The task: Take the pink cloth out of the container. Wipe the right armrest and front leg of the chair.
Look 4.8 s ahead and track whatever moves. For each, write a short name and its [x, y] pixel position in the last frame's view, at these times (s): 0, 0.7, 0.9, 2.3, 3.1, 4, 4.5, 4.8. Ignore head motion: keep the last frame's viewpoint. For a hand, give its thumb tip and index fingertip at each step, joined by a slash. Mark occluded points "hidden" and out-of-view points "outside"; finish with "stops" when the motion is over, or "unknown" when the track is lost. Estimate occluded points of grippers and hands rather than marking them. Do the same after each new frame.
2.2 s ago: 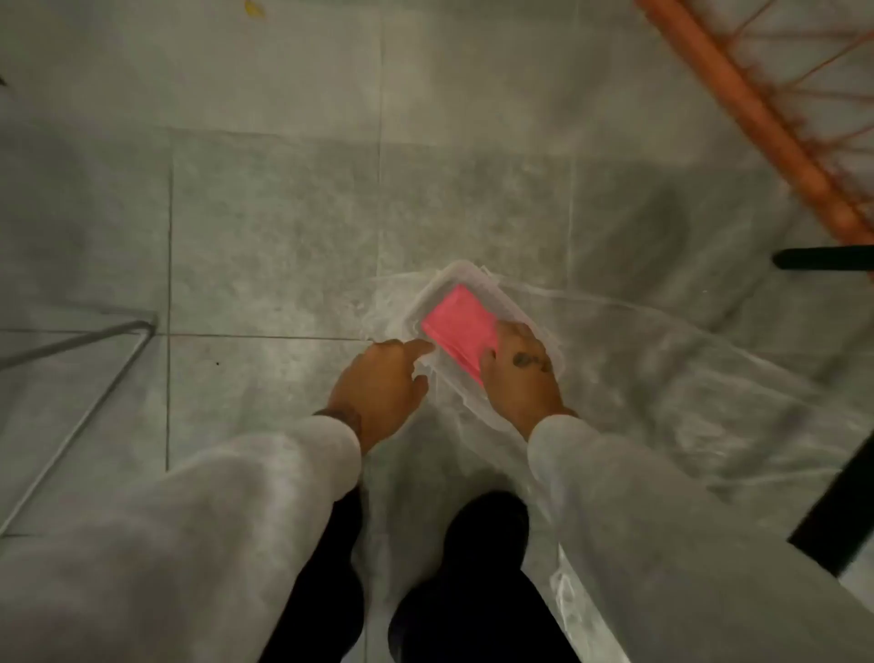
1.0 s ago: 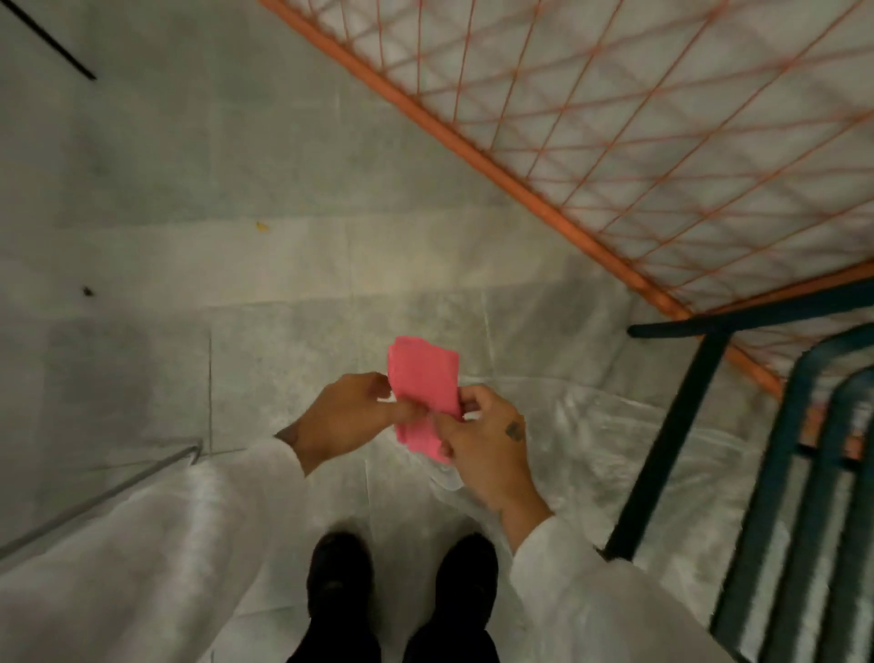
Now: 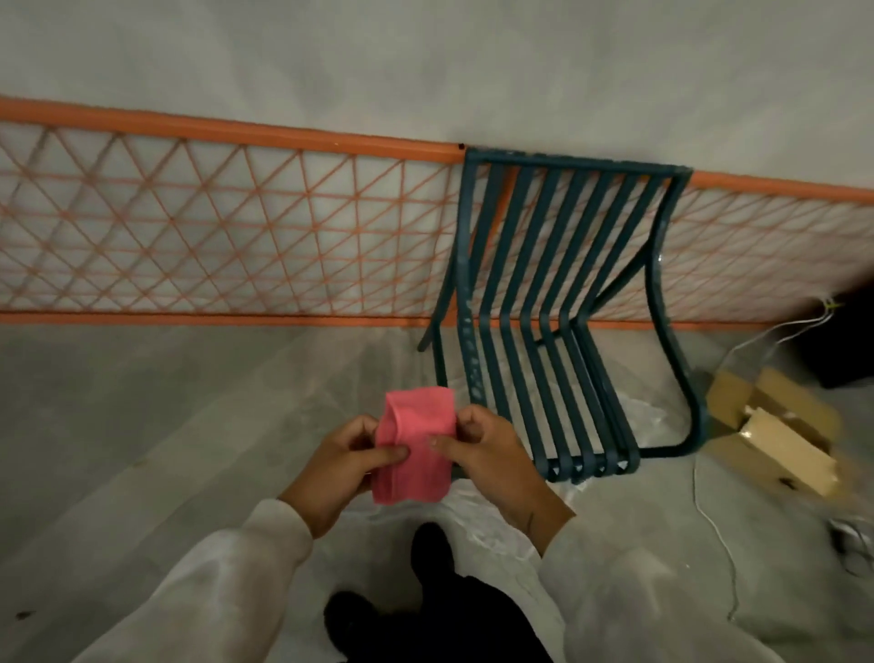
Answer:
pink cloth: [414, 446] [594, 440] [671, 472] [794, 398] [821, 364] [735, 413] [636, 435] [622, 431]
left hand: [408, 455]/[392, 445] [618, 441]/[566, 425] [676, 443]/[640, 449] [731, 367]/[733, 361] [769, 387]/[760, 376] [724, 461]/[696, 461] [641, 453]/[629, 451] [642, 447]/[635, 443]
right hand: [429, 440]/[442, 435] [601, 429]/[622, 422] [682, 462]/[697, 453] [782, 380]/[792, 366] [810, 359]/[802, 348] [730, 411]/[718, 400] [637, 441]/[627, 432] [627, 433]/[617, 426]

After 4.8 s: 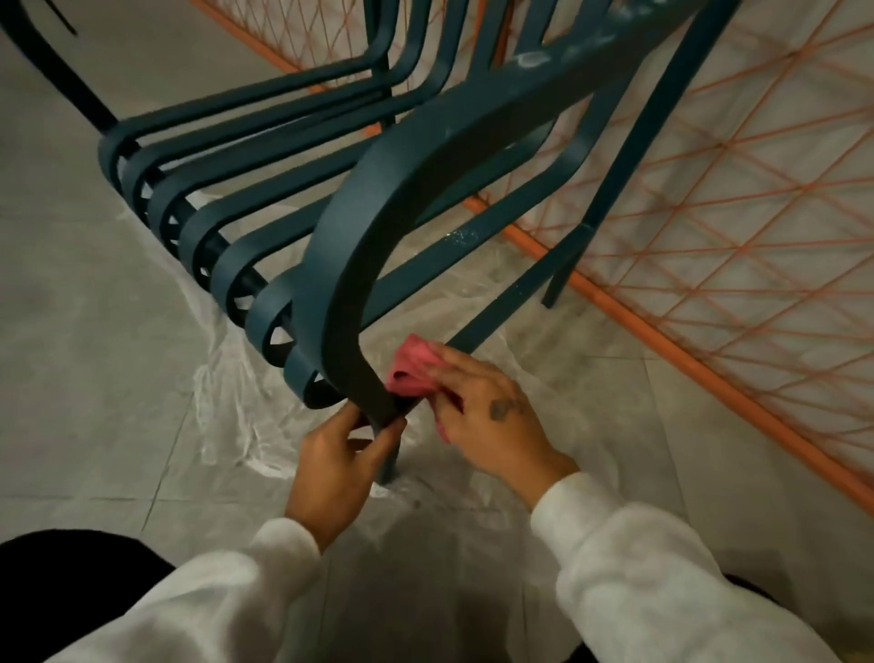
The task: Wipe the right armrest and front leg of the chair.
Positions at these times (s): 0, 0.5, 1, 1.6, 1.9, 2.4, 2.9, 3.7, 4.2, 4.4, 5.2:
pink cloth: [419, 372] [456, 349] [503, 312] [491, 327] [564, 256] [506, 318] [539, 268] [502, 288] [533, 275] [504, 302] [441, 258]
left hand: [403, 417]/[398, 392] [436, 486]/[446, 468] [466, 383]/[466, 328] [455, 355]/[467, 335] [468, 349]/[460, 334] [467, 351]/[460, 336] [468, 352]/[460, 334] [468, 350]/[461, 335] [470, 348]/[463, 332] [471, 347]/[465, 334] [507, 357]/[444, 272]
right hand: [430, 393]/[413, 346] [468, 361]/[457, 326] [517, 322]/[502, 292] [515, 334]/[484, 309] [583, 277]/[559, 239] [527, 327]/[497, 301] [557, 281]/[533, 251] [530, 302]/[494, 279] [549, 283]/[527, 256] [519, 313]/[494, 284] [464, 267]/[431, 224]

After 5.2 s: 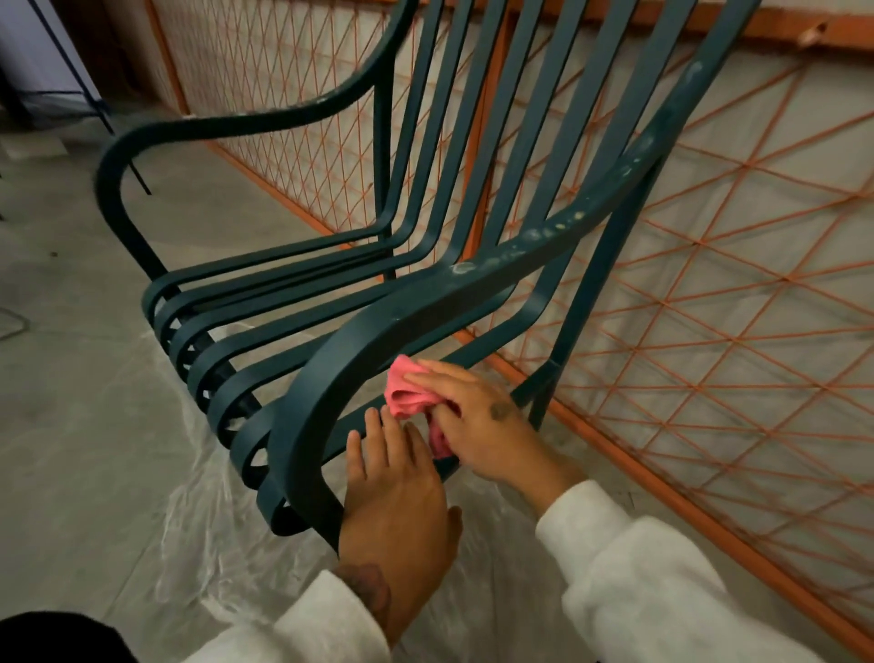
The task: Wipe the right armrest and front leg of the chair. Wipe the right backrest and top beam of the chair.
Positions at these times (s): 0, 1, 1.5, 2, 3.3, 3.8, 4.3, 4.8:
pink cloth: [412, 392] [496, 345] [468, 361] [516, 318] [404, 485] [479, 425] [353, 345] [402, 327]
left hand: [468, 487]/[413, 405] [437, 484]/[409, 422] [470, 431]/[428, 384] [466, 419]/[440, 381] [327, 561]/[350, 521] [299, 398]/[314, 337] [365, 386]/[375, 357] [382, 355]/[386, 328]
right hand: [432, 401]/[405, 364] [510, 351]/[493, 320] [486, 369]/[469, 338] [529, 349]/[515, 306] [415, 477]/[417, 421] [514, 414]/[534, 341] [390, 383]/[348, 284] [437, 352]/[382, 256]

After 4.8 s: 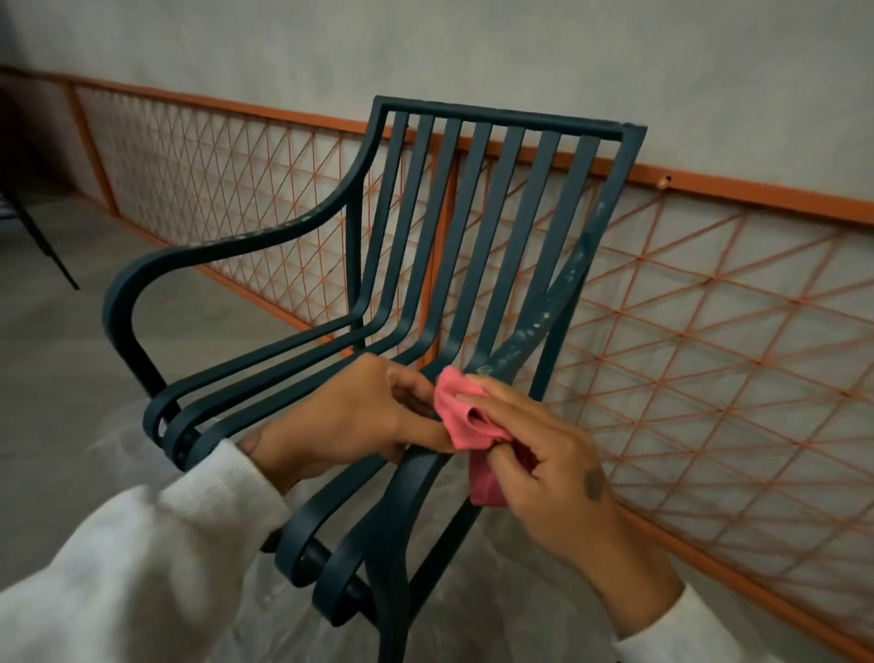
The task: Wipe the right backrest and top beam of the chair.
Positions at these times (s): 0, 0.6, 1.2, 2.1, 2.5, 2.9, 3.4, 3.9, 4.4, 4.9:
pink cloth: [472, 424] [476, 406] [508, 376] [509, 384] [510, 384] [500, 399] [520, 385] [512, 387] [502, 392] [529, 395]
left hand: [463, 446]/[456, 425] [465, 446]/[452, 422] [463, 444]/[453, 422] [463, 442]/[455, 423] [464, 445]/[452, 420] [464, 448]/[452, 421] [463, 448]/[459, 425] [461, 446]/[453, 424] [462, 451]/[446, 418] [484, 426]/[465, 412]
right hand: [493, 437]/[459, 378] [493, 412]/[464, 369] [513, 361]/[481, 334] [518, 372]/[485, 346] [516, 367]/[488, 346] [508, 388]/[477, 365] [529, 376]/[501, 346] [518, 371]/[490, 347] [509, 376]/[477, 353] [539, 384]/[508, 355]

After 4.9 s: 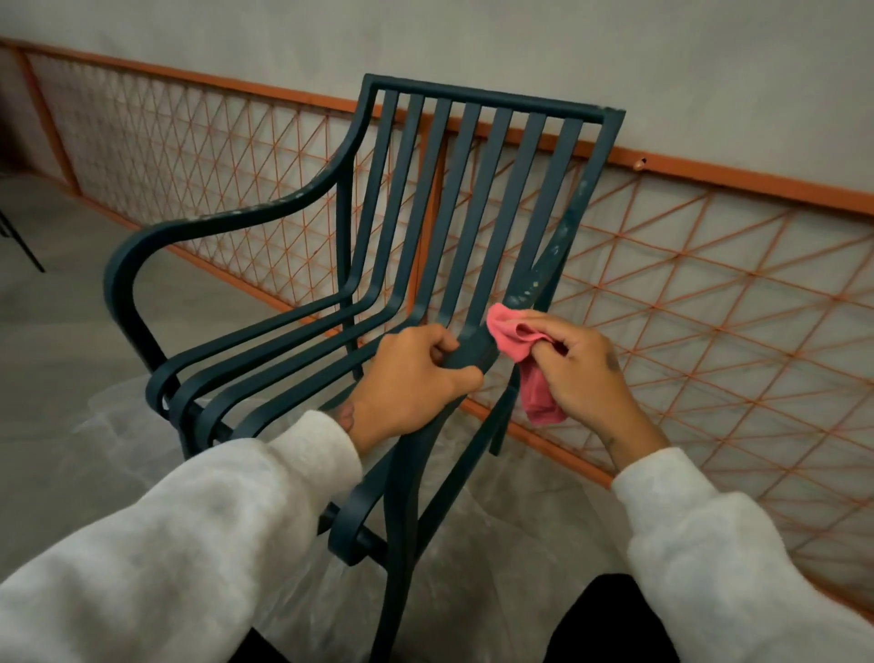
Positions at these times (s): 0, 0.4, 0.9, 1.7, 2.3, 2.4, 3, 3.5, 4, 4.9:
pink cloth: [522, 350] [518, 370] [559, 356] [521, 337] [525, 320] [516, 316] [522, 338] [542, 348] [546, 294] [546, 287]
left hand: [485, 374]/[468, 363] [485, 375]/[463, 363] [506, 348]/[490, 342] [506, 346]/[492, 337] [504, 345]/[489, 341] [504, 345]/[485, 340] [508, 346]/[490, 334] [514, 340]/[494, 330] [521, 327]/[507, 320] [524, 326]/[507, 315]
right hand: [530, 341]/[504, 315] [523, 356]/[493, 332] [558, 323]/[537, 305] [526, 327]/[499, 306] [537, 312]/[509, 292] [528, 311]/[498, 289] [530, 329]/[501, 306] [546, 322]/[523, 297] [549, 280]/[533, 255] [555, 284]/[530, 263]

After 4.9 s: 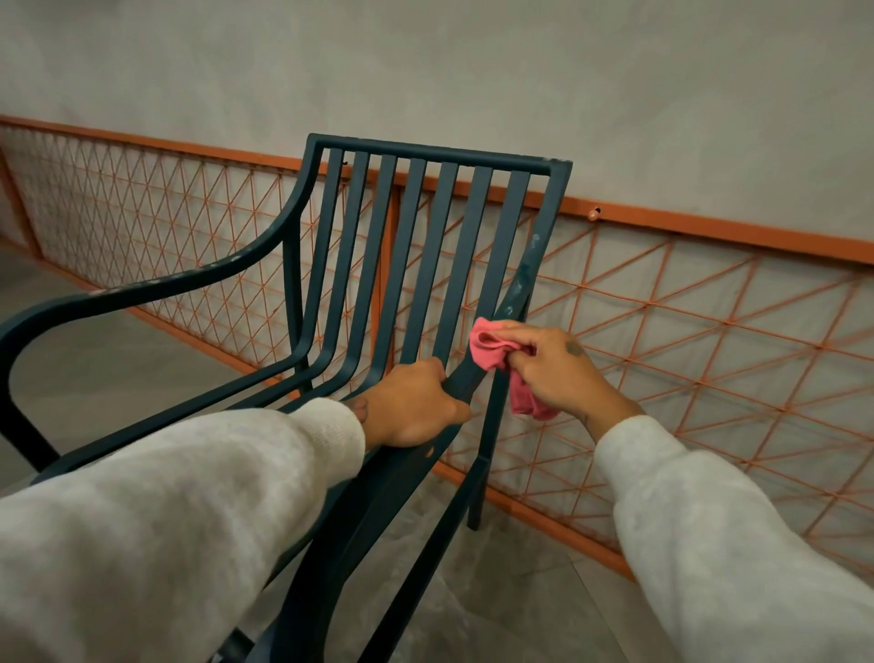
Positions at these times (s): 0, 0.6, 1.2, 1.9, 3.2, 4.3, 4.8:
pink cloth: [501, 355] [488, 363] [487, 402] [498, 382] [505, 366] [505, 382] [571, 302]
left hand: [473, 408]/[455, 392] [471, 406]/[455, 398] [475, 403]/[453, 403] [475, 404]/[457, 398] [475, 401]/[452, 400] [478, 398]/[457, 400] [508, 354]/[495, 332]
right hand: [511, 351]/[481, 328] [497, 354]/[464, 331] [494, 377]/[497, 347] [502, 356]/[500, 335] [501, 330]/[495, 313] [513, 374]/[488, 338] [574, 285]/[565, 256]

